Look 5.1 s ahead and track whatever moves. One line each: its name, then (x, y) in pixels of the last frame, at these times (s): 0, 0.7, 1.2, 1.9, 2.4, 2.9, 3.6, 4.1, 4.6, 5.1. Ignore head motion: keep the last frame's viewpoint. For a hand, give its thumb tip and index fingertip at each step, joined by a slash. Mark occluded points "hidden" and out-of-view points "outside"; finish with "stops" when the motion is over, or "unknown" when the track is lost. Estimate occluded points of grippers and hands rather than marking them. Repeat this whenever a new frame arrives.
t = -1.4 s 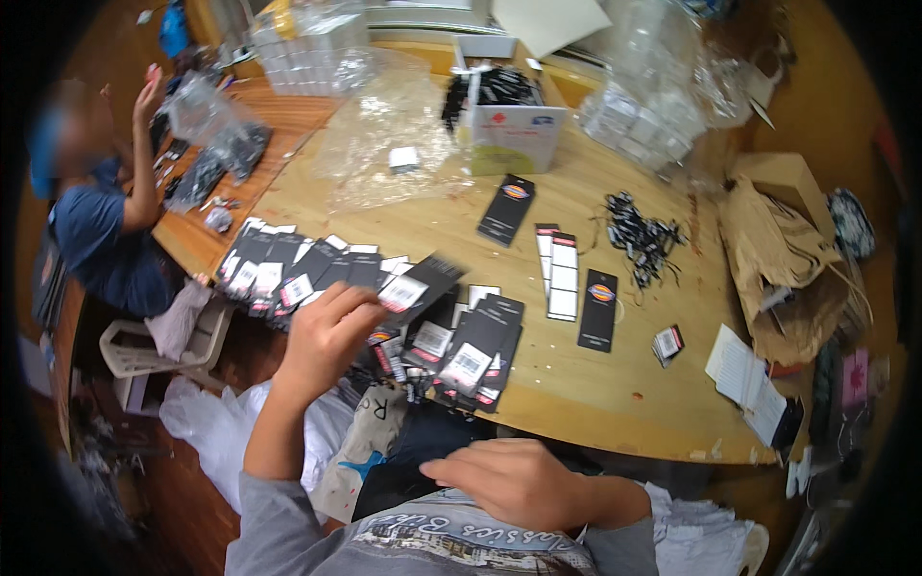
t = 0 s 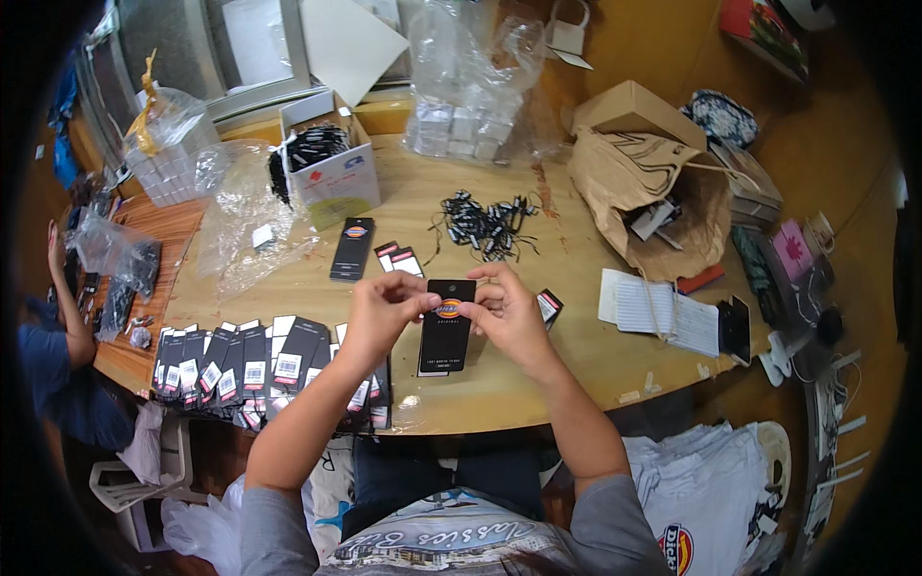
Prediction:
black Dickies hang tag: (448, 321) (479, 383) (464, 402) (467, 425) (466, 411) (432, 390) (366, 383) (393, 382) (420, 376) (422, 368)
long white label tag with red top: (431, 354) (465, 423) (452, 448) (446, 466) (441, 446) (428, 438) (415, 434) (407, 432) (427, 423) hidden
small barcode tag: (547, 305) (495, 366) (470, 387) (477, 411) (480, 400) (436, 374) (407, 368) (388, 363) (421, 361) (431, 357)
black string with plastic seal lock: hidden hidden (517, 247) (525, 216) (520, 211) (500, 281) (473, 369) (494, 339) (531, 338) hidden
left hand: (437, 300)/(427, 292) (468, 354)/(458, 354) (456, 372)/(444, 369) (461, 397)/(456, 391) (465, 387)/(461, 373) (420, 348)/(430, 339) (337, 344)/(353, 332) (367, 349)/(372, 339) (399, 346)/(400, 337) (414, 347)/(396, 332)
right hand: (462, 308)/(471, 281) (500, 351)/(510, 345) (522, 245)/(527, 243) (533, 204)/(532, 203) (533, 200)/(535, 196) (445, 329)/(423, 315) (511, 378)/(504, 377) (595, 327)/(598, 325) (654, 304)/(650, 298) (460, 350)/(447, 333)

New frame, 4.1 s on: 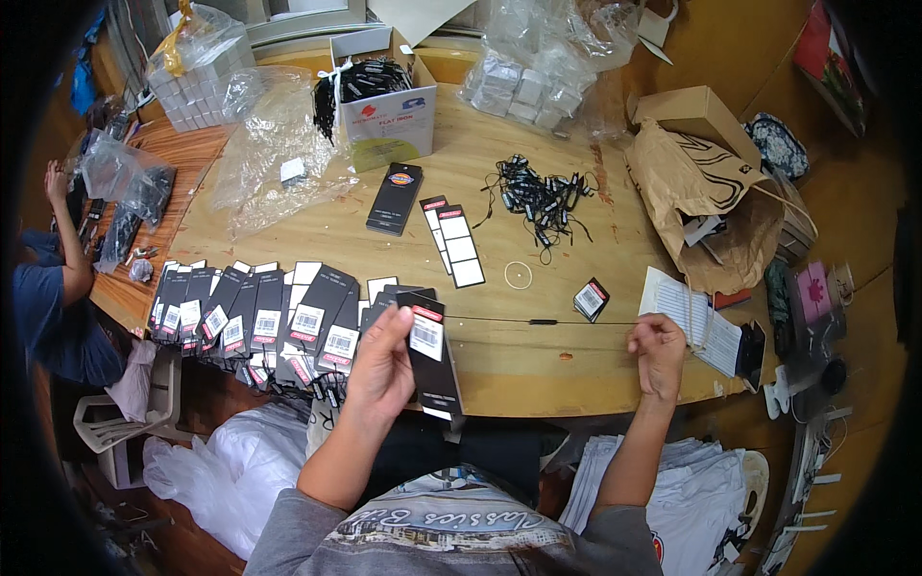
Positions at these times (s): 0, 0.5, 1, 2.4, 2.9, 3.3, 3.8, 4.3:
black Dickies hang tag: (431, 356) (461, 351) (467, 345) (477, 342) (495, 338) (507, 341) (521, 335) (492, 352)
long white label tag with red top: (436, 410) (459, 403) hidden hidden hidden hidden hidden hidden
small barcode tag: (426, 333) (462, 334) (476, 332) hidden (503, 355) (503, 353) hidden hidden
black string with plastic seal lock: (542, 321) (590, 330) hidden (500, 377) (516, 378) (515, 372) (514, 364) hidden
left hand: (404, 313)/(411, 302) (441, 315)/(440, 304) (459, 318)/(440, 299) (483, 348)/(485, 324) (480, 350)/(479, 329) (483, 356)/(492, 333) (486, 366)/(513, 337) (473, 345)/(489, 330)
right hand: (637, 325)/(639, 324) (711, 318)/(708, 311) (510, 329)/(502, 310) (519, 333)/(526, 331) (520, 347)/(531, 343) (526, 349)/(528, 348) (527, 338)/(539, 334) (502, 357)/(514, 355)

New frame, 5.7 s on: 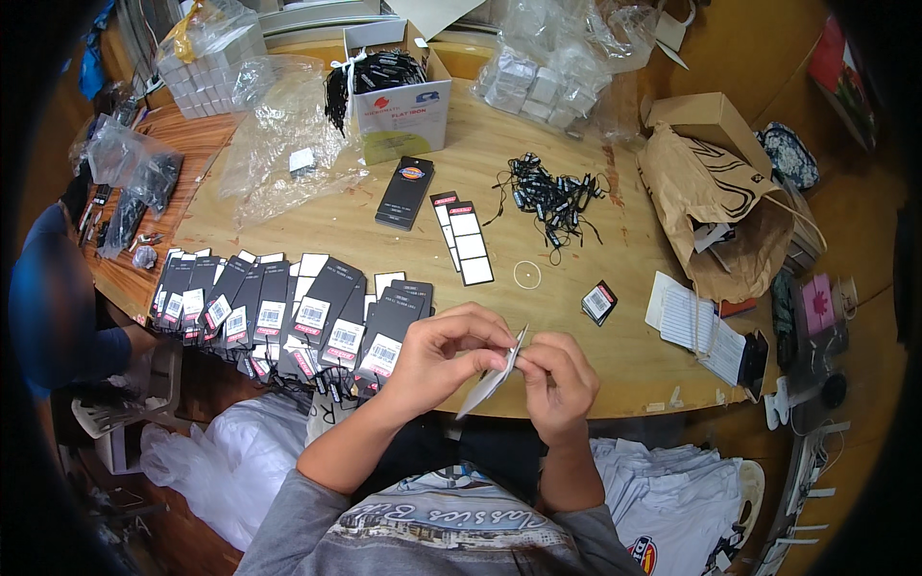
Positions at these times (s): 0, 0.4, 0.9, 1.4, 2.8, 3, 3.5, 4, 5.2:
black Dickies hang tag: (494, 374) (489, 343) (540, 380) (519, 393) (321, 327) (272, 298) hidden hidden hidden
black Dickies hang tag: (405, 193) (405, 193) (405, 193) (405, 193) (405, 193) (405, 193) (405, 193) (414, 184) (508, 325)
small barcode tag: hidden hidden hidden hidden (320, 341) (266, 310) hidden hidden hidden
black string with plastic seal lock: hidden (529, 361) (569, 375) (554, 370) (372, 400) hidden hidden hidden hidden
left hand: (503, 357)/(509, 342) (479, 335)/(480, 335) (492, 332)/(501, 324) (528, 374)/(534, 331) (316, 362)/(322, 342) (255, 337)/(255, 322) (411, 242)/(408, 212) (424, 204)/(395, 169) (455, 265)/(438, 202)
right hand: (518, 353)/(528, 351) (532, 370)/(535, 364) (575, 379)/(581, 364) (557, 372)/(556, 361) (388, 426)/(352, 422) (356, 466)/(329, 458) (487, 240)/(489, 213) (556, 227)/(556, 213) (507, 342)/(539, 283)

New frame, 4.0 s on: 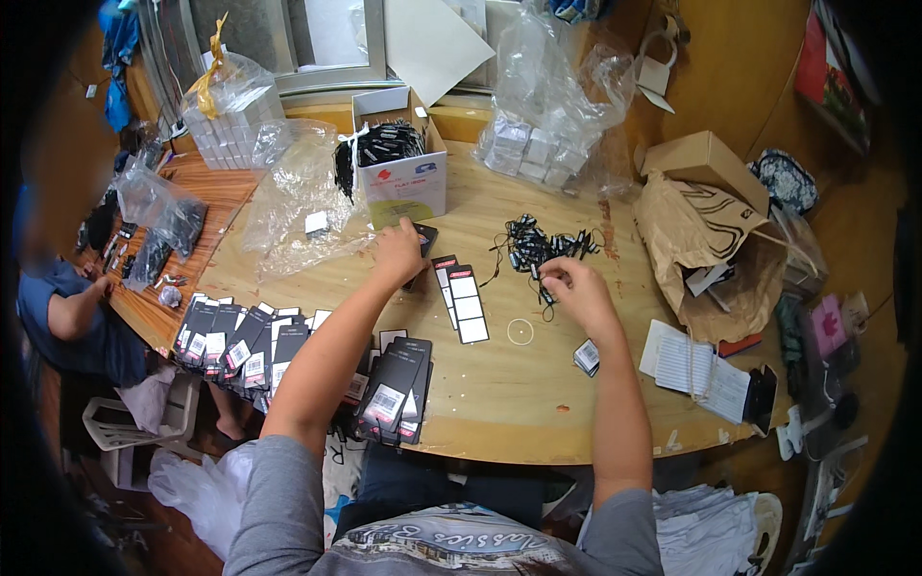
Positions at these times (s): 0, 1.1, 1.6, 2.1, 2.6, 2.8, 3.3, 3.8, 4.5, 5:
black Dickies hang tag: (421, 245) (505, 375) (509, 364) (525, 352) (529, 344) (528, 351) (491, 396) (512, 403) (508, 412) (563, 395)
black Dickies hang tag: hidden (498, 408) (515, 363) stops
long white label tag with red top: (467, 304) (467, 304) (466, 292) (465, 284) (486, 268) (502, 332) (485, 443) (489, 445) hidden hidden
small barcode tag: (586, 356) (586, 356) (586, 356) (586, 356) (588, 353) (589, 351) (590, 349) (546, 390) (512, 401) (572, 385)
black string with plastic seal lock: hidden hidden hidden hidden hidden hidden hidden hidden (581, 278) (593, 342)
left hand: (429, 264)/(402, 231) (457, 321)/(441, 262) (467, 290)/(452, 255) (459, 268)/(453, 245) (465, 227)/(466, 218) (501, 274)/(499, 266) (492, 362)/(507, 359) (510, 374)/(515, 381) (508, 388)/(514, 385) (568, 378)/(581, 370)
right hand: (548, 282)/(548, 269) (503, 391)/(534, 336) (516, 352)/(535, 318) (531, 336)/(538, 313) (542, 324)/(552, 303) (541, 337)/(555, 310) (582, 354)/(604, 333) (564, 371)/(570, 368) (587, 256)/(582, 258) (612, 272)/(599, 280)

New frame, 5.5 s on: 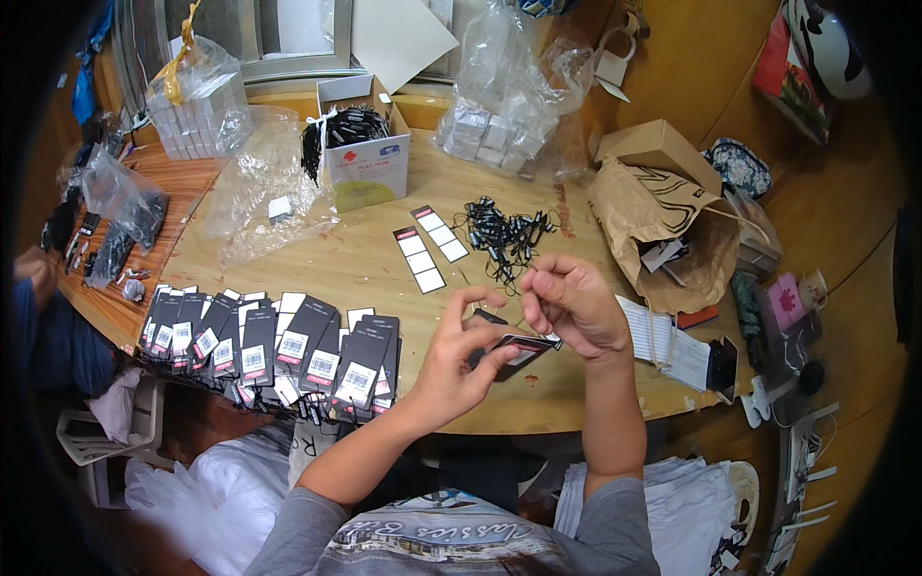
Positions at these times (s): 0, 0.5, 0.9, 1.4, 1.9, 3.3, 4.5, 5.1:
black Dickies hang tag: (520, 353) (466, 366) (437, 361) (468, 379) (460, 371) (469, 372) (477, 383) (486, 387)
small barcode tag: (524, 344) (461, 349) (430, 345) (464, 364) (458, 357) (479, 385) hidden hidden
black string with plastic seal lock: (549, 331) (526, 349) (512, 360) (527, 334) (525, 372) (440, 345) (439, 347) (470, 408)
left hand: (513, 350)/(518, 333) (454, 334)/(461, 321) (414, 333)/(424, 320) (454, 351)/(462, 340) (452, 339)/(452, 345) (455, 383)/(457, 360) (453, 385)/(464, 373) (463, 398)/(472, 378)
right hand: (539, 279)/(527, 282) (494, 376)/(469, 341) (535, 374)/(531, 369) (628, 335)/(622, 332) (540, 377)/(544, 372) (497, 383)/(516, 379) (483, 392)/(497, 385) (487, 391)/(505, 387)

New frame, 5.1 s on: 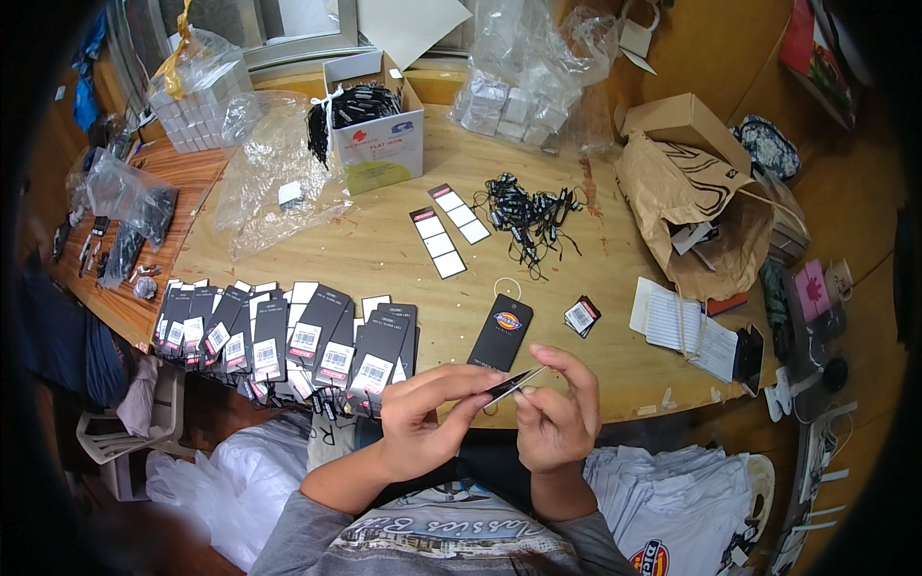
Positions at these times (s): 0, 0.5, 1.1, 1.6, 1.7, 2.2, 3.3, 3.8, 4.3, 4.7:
black Dickies hang tag: (507, 386) (512, 388) (498, 432) (487, 447) (497, 445) (515, 417) (470, 420) (471, 422) (398, 435) (362, 332)
long white label tag with red top: hidden hidden (467, 462) (423, 451) (441, 443) hidden hidden hidden hidden hidden
small barcode tag: hidden hidden (504, 422) (481, 434) (493, 433) hidden hidden hidden hidden (354, 352)
black string with plastic seal lock: (490, 409) hidden hidden (482, 412) (481, 416) (537, 407) (515, 409) (506, 425) (431, 431) (359, 399)
left hand: (483, 397)/(493, 377) (483, 399)/(499, 389) (492, 391)/(490, 392) (430, 406)/(427, 393) (448, 420)/(438, 408) (476, 409)/(490, 403) (497, 414)/(492, 375) (501, 430)/(488, 373) (402, 437)/(411, 420) (335, 382)/(346, 357)
right hand: (509, 390)/(528, 387) (507, 392)/(523, 389) (504, 411)/(519, 397) (492, 418)/(493, 402) (504, 412)/(506, 402) (540, 416)/(544, 389) (522, 412)/(525, 397) (509, 421)/(508, 412) (448, 441)/(431, 421) (436, 437)/(420, 412)

